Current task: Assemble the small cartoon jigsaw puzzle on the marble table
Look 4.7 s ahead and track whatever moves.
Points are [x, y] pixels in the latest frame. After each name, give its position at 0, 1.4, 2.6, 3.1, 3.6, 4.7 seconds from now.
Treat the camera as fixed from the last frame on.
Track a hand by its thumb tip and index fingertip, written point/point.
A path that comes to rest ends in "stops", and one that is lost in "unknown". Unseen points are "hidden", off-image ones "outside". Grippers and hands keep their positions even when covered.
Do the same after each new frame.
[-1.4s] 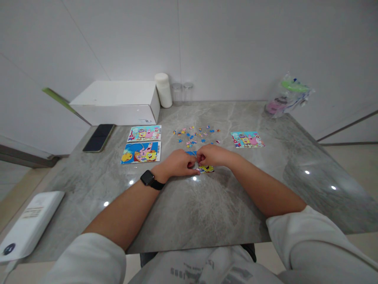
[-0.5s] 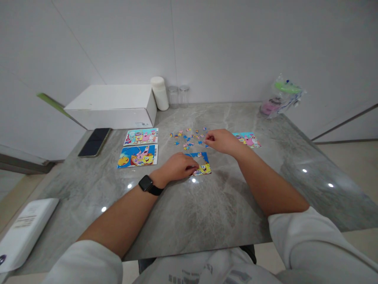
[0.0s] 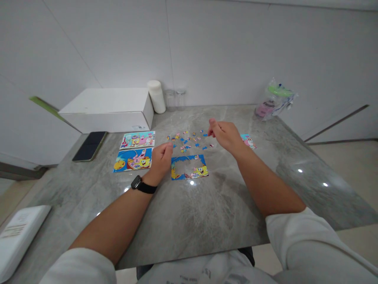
pink and blue puzzle piece: [211, 145] [211, 145] [198, 150] [194, 158] [193, 159] [197, 157]
left hand: [171, 144]/[168, 156] [167, 142]/[163, 154] [190, 157]/[188, 155] [193, 161]/[193, 158] [193, 162]/[191, 159] [192, 163]/[194, 158]
right hand: [209, 119]/[208, 136] [214, 146]/[211, 146] [200, 151]/[201, 149] [195, 159]/[197, 158] [198, 161]/[194, 160] [200, 158]/[197, 157]

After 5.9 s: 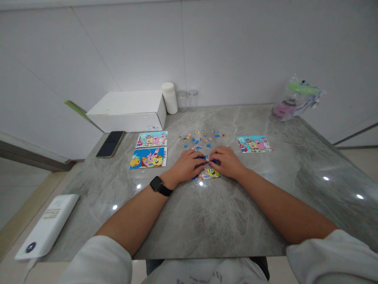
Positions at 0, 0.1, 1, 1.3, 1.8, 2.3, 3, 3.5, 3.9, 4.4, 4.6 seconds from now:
pink and yellow puzzle piece: hidden hidden [196, 133] [196, 133] [196, 133] [196, 133] [198, 133] [200, 140] [214, 153] [213, 153] [207, 159]
left hand: [205, 168]/[209, 164] [205, 168]/[209, 164] [173, 137]/[175, 146] [173, 137]/[176, 146] [174, 138]/[176, 147] [175, 137]/[177, 146] [178, 137]/[179, 146] [190, 146]/[189, 151] [202, 158]/[201, 159] [202, 161]/[203, 161] [206, 163]/[204, 161]
right hand: [210, 162]/[209, 162] [210, 162]/[209, 162] [218, 147]/[217, 147] [217, 150]/[215, 149] [218, 149]/[216, 148] [215, 131]/[213, 131] [200, 134]/[200, 133] [202, 141]/[201, 141] [213, 154]/[213, 154] [214, 154]/[213, 154] [210, 157]/[209, 157]

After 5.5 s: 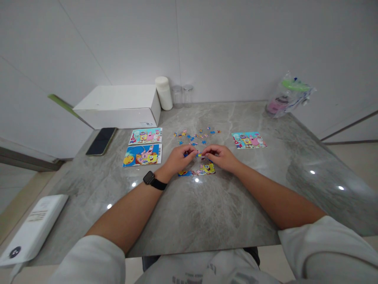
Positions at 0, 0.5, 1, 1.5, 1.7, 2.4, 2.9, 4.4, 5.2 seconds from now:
left hand: [197, 152]/[195, 156] [201, 158]/[199, 161] [203, 170]/[203, 171] [203, 172]/[204, 173] [202, 172]/[204, 173] [203, 172]/[204, 173] [202, 172]/[204, 173] [203, 174]/[204, 172] [184, 157]/[182, 145]
right hand: [205, 155]/[201, 155] [203, 158]/[201, 158] [204, 158]/[203, 159] [204, 161]/[203, 161] [204, 161]/[203, 161] [204, 161]/[203, 160] [204, 157]/[204, 161] [207, 157]/[201, 157] [209, 158]/[206, 149]

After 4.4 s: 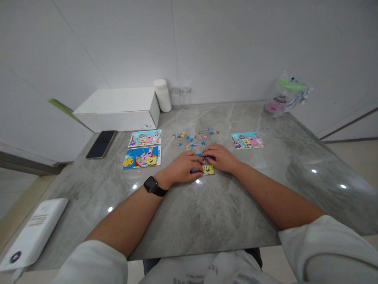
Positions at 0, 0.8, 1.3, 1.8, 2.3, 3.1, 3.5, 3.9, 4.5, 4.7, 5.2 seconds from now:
left hand: [203, 175]/[204, 174] [184, 158]/[182, 147] [181, 175]/[181, 162] [181, 175]/[182, 163] [180, 177]/[183, 164] [181, 176]/[182, 163] [183, 174]/[183, 163] [184, 173]/[184, 162] [174, 138]/[174, 144] [172, 140]/[172, 146] [173, 144]/[176, 142]
right hand: [206, 158]/[201, 158] [208, 159]/[205, 150] [212, 173]/[205, 160] [212, 174]/[205, 163] [212, 174]/[203, 164] [213, 175]/[203, 166] [212, 175]/[203, 167] [210, 176]/[202, 169] [213, 143]/[212, 146] [215, 144]/[214, 146] [213, 147]/[210, 146]

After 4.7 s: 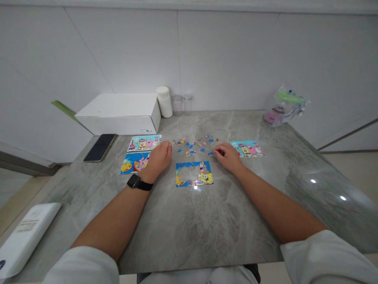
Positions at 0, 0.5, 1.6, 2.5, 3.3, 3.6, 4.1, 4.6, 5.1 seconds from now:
yellow and blue puzzle piece: [188, 154] [188, 154] [188, 154] [186, 153] [188, 155] [189, 155] [189, 154] [182, 151] [180, 151]
left hand: [171, 146]/[172, 152] [173, 151]/[176, 148] [178, 155]/[182, 155] [175, 151]/[178, 147] [174, 151]/[178, 146] [174, 151]/[178, 146] [175, 151]/[178, 146] [180, 150]/[181, 152] [179, 148]/[177, 153]
right hand: [214, 151]/[213, 153] [213, 155]/[209, 153] [212, 155]/[209, 150] [190, 154]/[187, 154] [191, 156]/[188, 156] [194, 156]/[190, 154] [194, 158]/[191, 158] [185, 153]/[185, 150] [182, 155]/[181, 148]

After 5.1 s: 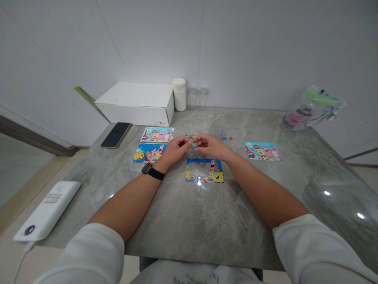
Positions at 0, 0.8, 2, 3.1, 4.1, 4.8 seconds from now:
yellow and blue puzzle piece: [193, 146] [195, 145] [191, 167] stops
left hand: [192, 143]/[189, 147] [192, 145]/[191, 152] [187, 167]/[183, 168] [186, 168]/[184, 169] [187, 168]/[184, 169] [190, 158]/[183, 163]
right hand: [194, 150]/[194, 143] [196, 144]/[197, 141] [195, 165]/[191, 165] [193, 166]/[189, 166] [193, 171]/[191, 170] [197, 149]/[194, 150]

